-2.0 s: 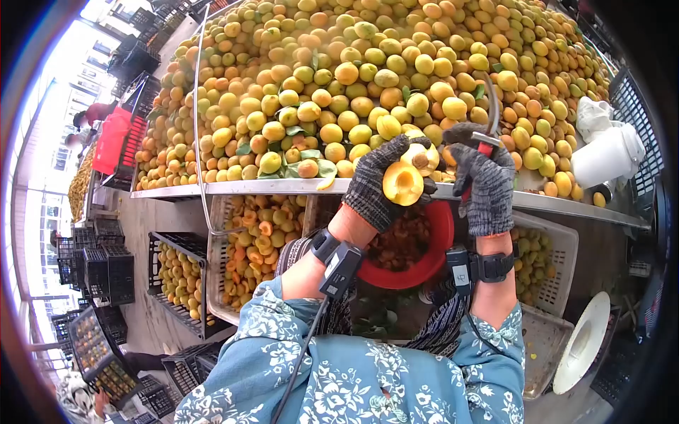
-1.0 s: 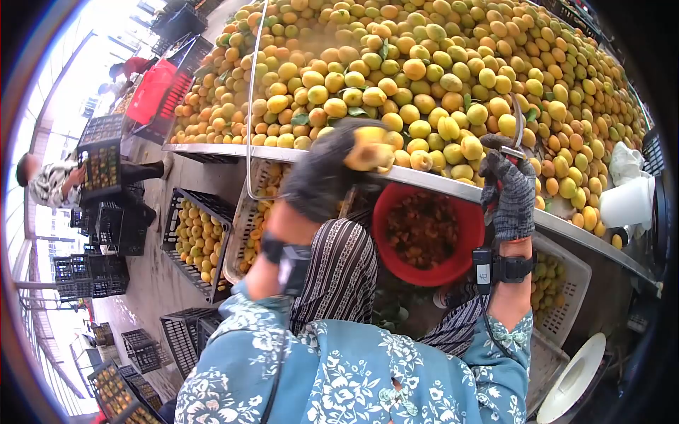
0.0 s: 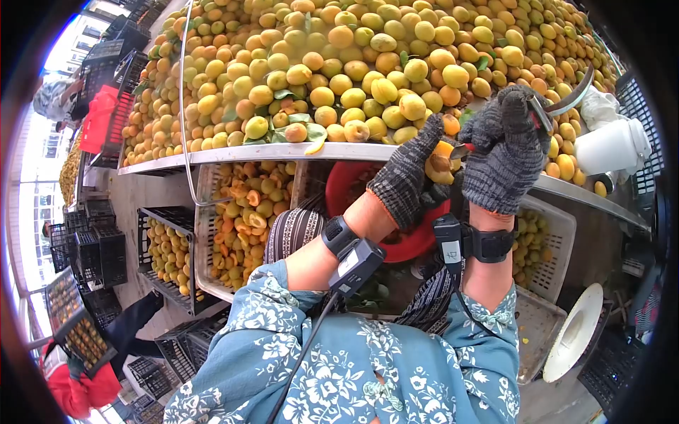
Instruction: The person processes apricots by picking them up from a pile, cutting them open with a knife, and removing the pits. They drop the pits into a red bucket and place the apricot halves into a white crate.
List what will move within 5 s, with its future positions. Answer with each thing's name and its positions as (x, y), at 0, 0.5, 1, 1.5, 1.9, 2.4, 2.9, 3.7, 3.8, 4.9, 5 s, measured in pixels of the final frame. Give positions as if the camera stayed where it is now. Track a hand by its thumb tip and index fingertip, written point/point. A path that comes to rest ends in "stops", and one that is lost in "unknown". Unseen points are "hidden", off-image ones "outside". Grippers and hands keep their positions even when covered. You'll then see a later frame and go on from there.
curved knife with red handle: (542, 114) (543, 118) (530, 113) (505, 109) (483, 100) (496, 92) (501, 97) (528, 105) (542, 111) (397, 125) (397, 126)
halved yellow apricot: (441, 162) (441, 160) (442, 159) (434, 155) (415, 150) (418, 159) (415, 158) (431, 150) (421, 147) (391, 122) (391, 119)
left hand: (432, 121)/(445, 139) (432, 117)/(441, 139) (432, 120)/(447, 135) (417, 115)/(444, 123) (426, 124)/(433, 118) (411, 108)/(449, 113) (418, 114)/(423, 140) (423, 103)/(432, 133) (406, 101)/(419, 124) (388, 104)/(408, 110) (388, 100)/(414, 106)
right hand: (515, 94)/(503, 98) (502, 98)/(498, 93) (471, 99)/(487, 92) (470, 114)/(466, 96) (442, 99)/(443, 97) (457, 79)/(457, 87) (470, 88)/(466, 92) (516, 91)/(497, 101) (523, 95)/(510, 99) (403, 142)/(410, 123) (403, 144)/(408, 125)

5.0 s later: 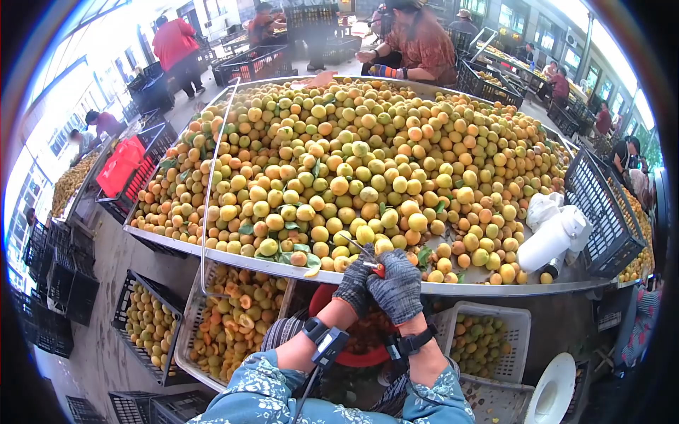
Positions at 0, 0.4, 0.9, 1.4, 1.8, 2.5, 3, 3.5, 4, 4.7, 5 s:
curved knife with red handle: (372, 263) (380, 258) (375, 260) (374, 256) (368, 257) (385, 259) (391, 286) (394, 372) (389, 394) (421, 326) (450, 283)
halved yellow apricot: (369, 258) hidden hidden hidden hidden hidden (333, 308) (193, 360) hidden hidden hidden
left hand: (368, 244)/(385, 249) (380, 250)/(390, 256) (377, 256)/(384, 257) (372, 247)/(383, 251) (366, 250)/(376, 253) (359, 263)/(364, 261) (352, 309)/(348, 301) (196, 360)/(199, 352) (174, 336)/(177, 334) (330, 273)/(335, 275) (339, 252)/(341, 253)
right hand: (375, 275)/(380, 262) (379, 273)/(384, 257) (374, 270)/(379, 258) (369, 267)/(374, 254) (365, 265)/(368, 254) (367, 262)/(375, 255) (363, 293)/(367, 288) (374, 369)/(372, 364) (367, 393)/(376, 385) (398, 328)/(399, 323) (428, 283)/(429, 279)

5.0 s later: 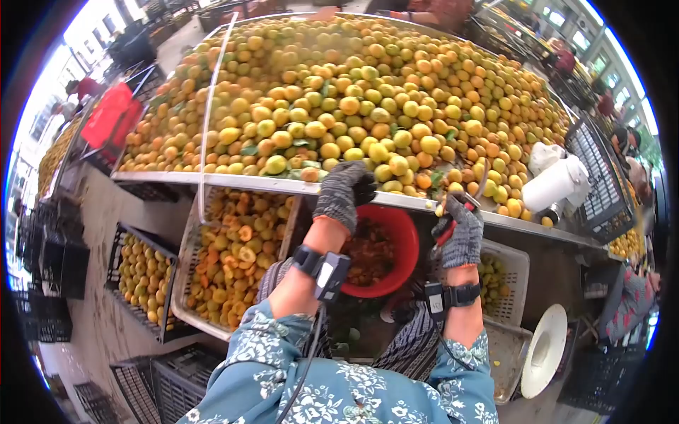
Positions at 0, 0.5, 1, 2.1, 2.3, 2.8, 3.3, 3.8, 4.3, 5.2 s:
curved knife with red handle: (473, 199) (493, 178) (520, 194) (487, 156) (482, 156) (498, 141) (499, 135) (487, 119) (455, 128) (483, 153)
greenish apricot: hidden hidden hidden hidden hidden hidden hidden (469, 114) (432, 128) (441, 179)
left hand: (360, 161)/(361, 164) (376, 154)/(376, 156) (376, 145)/(377, 148) (383, 144)/(381, 145) (385, 144)/(382, 145) (382, 146)/(383, 147) (383, 149)/(384, 151) (388, 148)/(387, 147) (383, 143)/(387, 143) (301, 126)/(308, 127)
right hand: (452, 197)/(452, 195) (474, 174)/(475, 173) (507, 193)/(505, 191) (478, 168)/(487, 163) (479, 169)/(486, 161) (482, 148)/(479, 137) (482, 140)/(488, 140) (477, 118)/(472, 121) (450, 130)/(436, 124) (461, 151)/(468, 148)

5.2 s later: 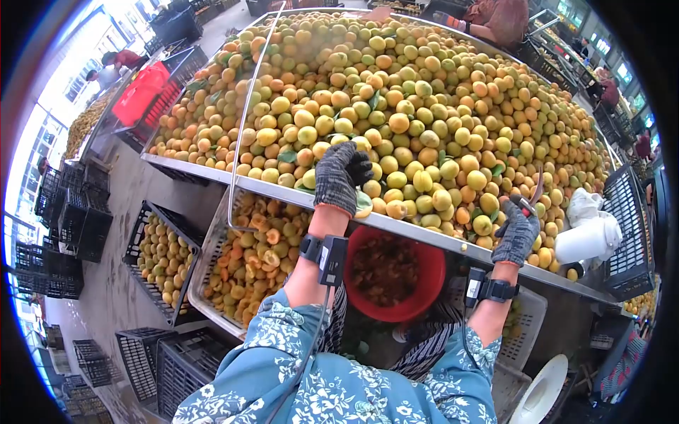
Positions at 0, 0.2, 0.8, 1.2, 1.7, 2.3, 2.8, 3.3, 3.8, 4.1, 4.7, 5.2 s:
curved knife with red handle: (529, 205) (518, 200) (494, 196) (502, 195) (484, 190) (521, 198) (494, 195) (461, 193) (452, 191) (449, 192) (439, 195) (449, 186)
large orange apricot: (399, 122) (399, 122) (401, 121) (408, 114) (430, 163) (445, 185) (423, 164) (412, 153) (423, 164) (424, 167) (420, 172) (439, 171)
left hand: (346, 144)/(354, 147) (345, 142)/(351, 147) (407, 126)/(392, 112) (422, 123)/(409, 108) (440, 182)/(434, 143) (451, 209)/(451, 165) (435, 185)/(431, 159) (428, 174)/(417, 157) (405, 139)/(430, 163) (403, 139)/(429, 160) (426, 164)/(424, 160) (446, 168)/(448, 160)
right hand: (508, 198)/(515, 195) (498, 196)/(501, 193) (473, 199)/(478, 194) (481, 196)/(486, 190) (462, 192)/(465, 187) (505, 201)/(511, 194) (493, 195)/(489, 197) (464, 197)/(455, 199) (450, 198)/(450, 196) (447, 199)/(445, 198) (436, 204)/(435, 202) (445, 196)/(446, 189)

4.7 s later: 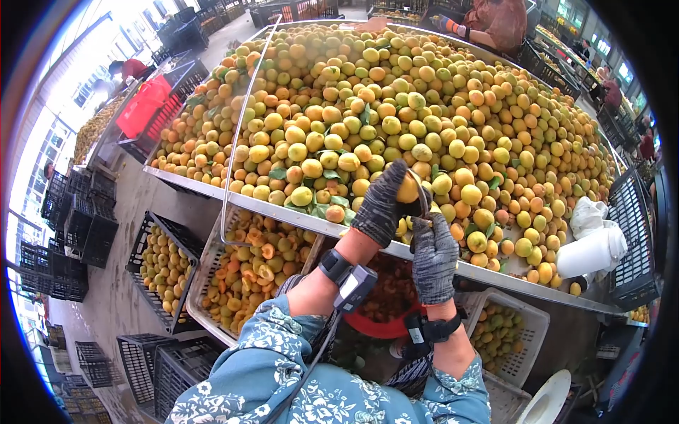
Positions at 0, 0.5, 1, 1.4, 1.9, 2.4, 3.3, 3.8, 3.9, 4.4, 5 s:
curved knife with red handle: (424, 213) (435, 203) (426, 208) (431, 206) (438, 210) (448, 209) (443, 212) (442, 218) stops
large orange apricot: (408, 188) (425, 186) (417, 187) (426, 189) (424, 190) (441, 196) (438, 199) (428, 188) (424, 186) (436, 203) (432, 199)
left hand: (411, 180)/(411, 176) (429, 185)/(434, 176) (429, 184)/(423, 178) (422, 179)/(433, 182) (434, 188)/(432, 177) (445, 196)/(448, 189) (442, 201)/(443, 185) (425, 189)/(431, 178) (416, 179)/(426, 175) (424, 185)/(440, 190) (441, 205)/(442, 190)
right hand: (420, 222)/(421, 220) (430, 214)/(432, 207) (422, 217)/(416, 219) (428, 218)/(427, 214) (431, 222)/(427, 223) (445, 218)/(438, 213) (440, 225)/(430, 223) (435, 227)/(431, 231) (431, 227)/(430, 229) (435, 226)/(446, 218) (434, 232)/(439, 220)

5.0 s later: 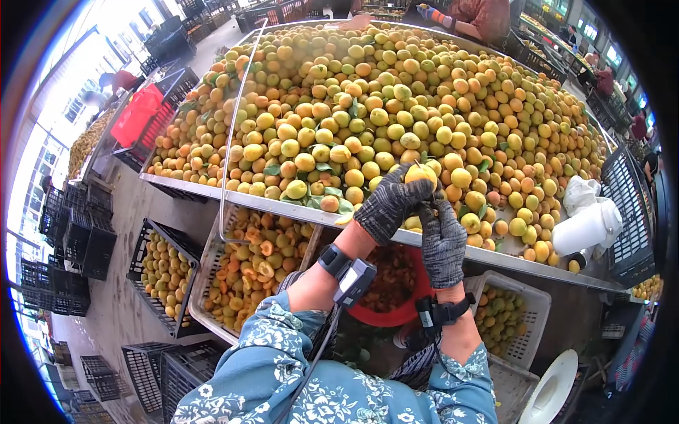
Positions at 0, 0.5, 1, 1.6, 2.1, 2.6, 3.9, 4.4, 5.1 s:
curved knife with red handle: (430, 197) (425, 195) (417, 192) (415, 187) (466, 180) (456, 188) (485, 187) (482, 185) (533, 190)
large orange apricot: (420, 179) (413, 183) (413, 180) (414, 177) (424, 189) (437, 204) (442, 203) (439, 192) (448, 218)
left hand: (429, 183)/(429, 171) (405, 166)/(415, 164) (418, 170)/(416, 171) (414, 168)/(418, 167) (418, 168)/(431, 179) (440, 179)/(448, 191) (434, 181)/(448, 191) (444, 191)/(448, 181) (456, 232)/(463, 212)
right hand: (425, 212)/(429, 200) (422, 208)/(427, 191) (415, 205)/(423, 189) (414, 196)/(409, 190) (442, 196)/(453, 176) (432, 214)/(437, 184) (461, 207)/(456, 182) (457, 190)/(458, 182) (524, 182)/(510, 176)

